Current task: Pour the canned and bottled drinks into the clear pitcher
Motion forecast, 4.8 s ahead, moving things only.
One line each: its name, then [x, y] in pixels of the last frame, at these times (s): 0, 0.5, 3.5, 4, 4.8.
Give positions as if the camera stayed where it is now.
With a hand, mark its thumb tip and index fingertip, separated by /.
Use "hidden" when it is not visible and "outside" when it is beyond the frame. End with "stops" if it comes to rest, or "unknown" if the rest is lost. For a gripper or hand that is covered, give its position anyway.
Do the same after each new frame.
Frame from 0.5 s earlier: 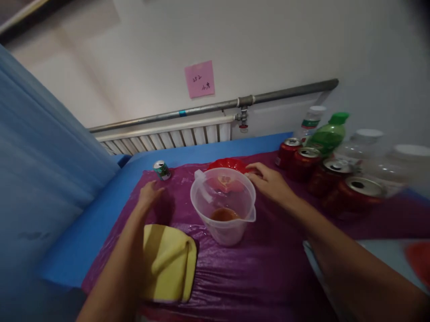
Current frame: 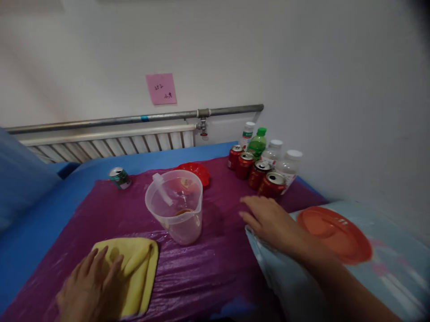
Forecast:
left hand: [107, 279]/[117, 260] [106, 277]/[117, 259] [118, 184]/[113, 180] [102, 198]/[99, 196] [129, 279]/[131, 284]
right hand: [241, 211]/[238, 209] [257, 237]/[255, 225] unknown

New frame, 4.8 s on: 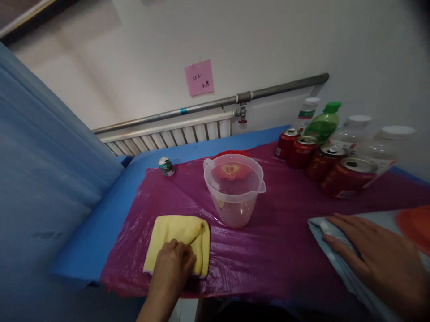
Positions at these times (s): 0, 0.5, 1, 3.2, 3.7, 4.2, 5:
red drink can: [348, 177] [348, 177] [348, 177] [350, 189] [237, 243] [188, 184] [215, 172]
left hand: [188, 252]/[188, 256] [197, 262]/[197, 258] [197, 255]/[195, 263] unknown
right hand: [328, 238]/[324, 218] [334, 239]/[329, 219] [330, 237]/[326, 219] [354, 192]/[361, 165] [245, 270]/[236, 213] [330, 229]/[328, 202] [330, 234]/[322, 218]

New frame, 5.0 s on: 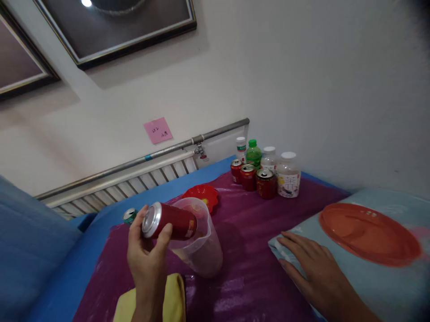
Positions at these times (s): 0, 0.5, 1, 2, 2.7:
left hand: [167, 219]/[145, 207] [178, 222]/[156, 208] stops

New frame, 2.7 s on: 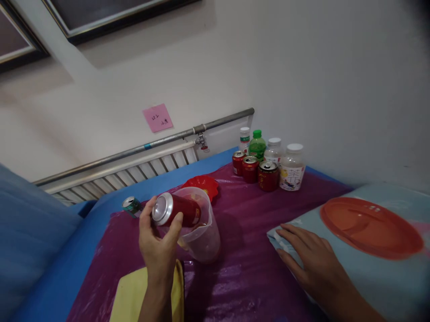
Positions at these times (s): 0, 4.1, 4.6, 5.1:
red drink can: [177, 211] [123, 220] stops
red can with black top band: [269, 176] [155, 243] [159, 211] [176, 213]
left hand: [178, 211]/[153, 197] [121, 260]/[140, 248] [144, 206]/[130, 195] [183, 203]/[161, 188]
right hand: [281, 245]/[274, 231] [236, 274]/[224, 243] [268, 279]/[254, 262] [267, 281]/[252, 266]

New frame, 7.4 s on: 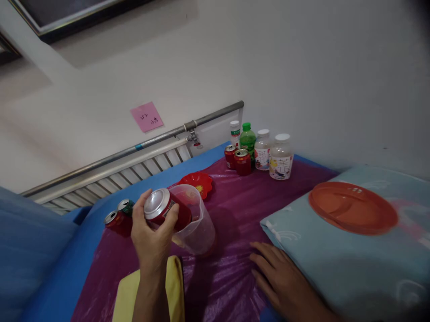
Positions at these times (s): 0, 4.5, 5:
red can with black top band: [168, 209] [159, 231] hidden
red can with yellow lettering: [243, 162] [247, 224] hidden
left hand: [174, 203]/[149, 191] [209, 242]/[226, 225] unknown
right hand: [259, 265]/[247, 258] [257, 234]/[228, 176] [281, 231]/[274, 213]

